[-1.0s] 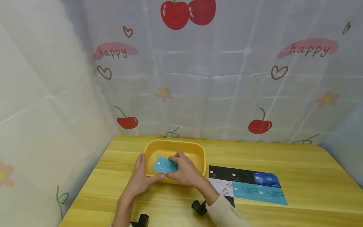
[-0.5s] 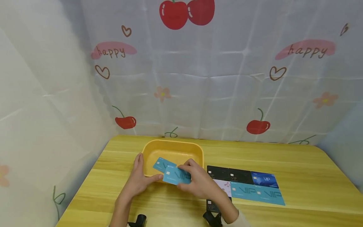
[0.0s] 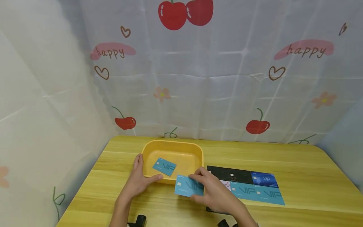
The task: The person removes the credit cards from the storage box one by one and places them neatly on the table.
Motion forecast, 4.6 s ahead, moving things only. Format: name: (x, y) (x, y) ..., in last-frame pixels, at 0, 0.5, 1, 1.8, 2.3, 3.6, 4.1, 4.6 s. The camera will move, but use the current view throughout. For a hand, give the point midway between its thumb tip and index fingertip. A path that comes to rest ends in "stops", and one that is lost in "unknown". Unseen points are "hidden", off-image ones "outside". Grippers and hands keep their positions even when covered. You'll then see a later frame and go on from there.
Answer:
teal VIP card: (189, 187) (210, 197) (237, 201) (246, 208) stops
right hand: (190, 187) (208, 199) (236, 203) (244, 209) (245, 209) (240, 195) (234, 188) (218, 186)

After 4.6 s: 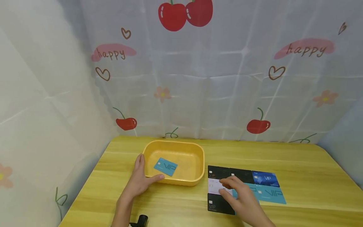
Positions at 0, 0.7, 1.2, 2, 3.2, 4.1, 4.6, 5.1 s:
teal VIP card: (166, 166) (166, 166) (166, 166) (165, 167) (165, 166) (165, 162) (167, 165) (173, 167)
right hand: (219, 185) (185, 172) (173, 166) (164, 161) (165, 166) (165, 162) (167, 165) (173, 168)

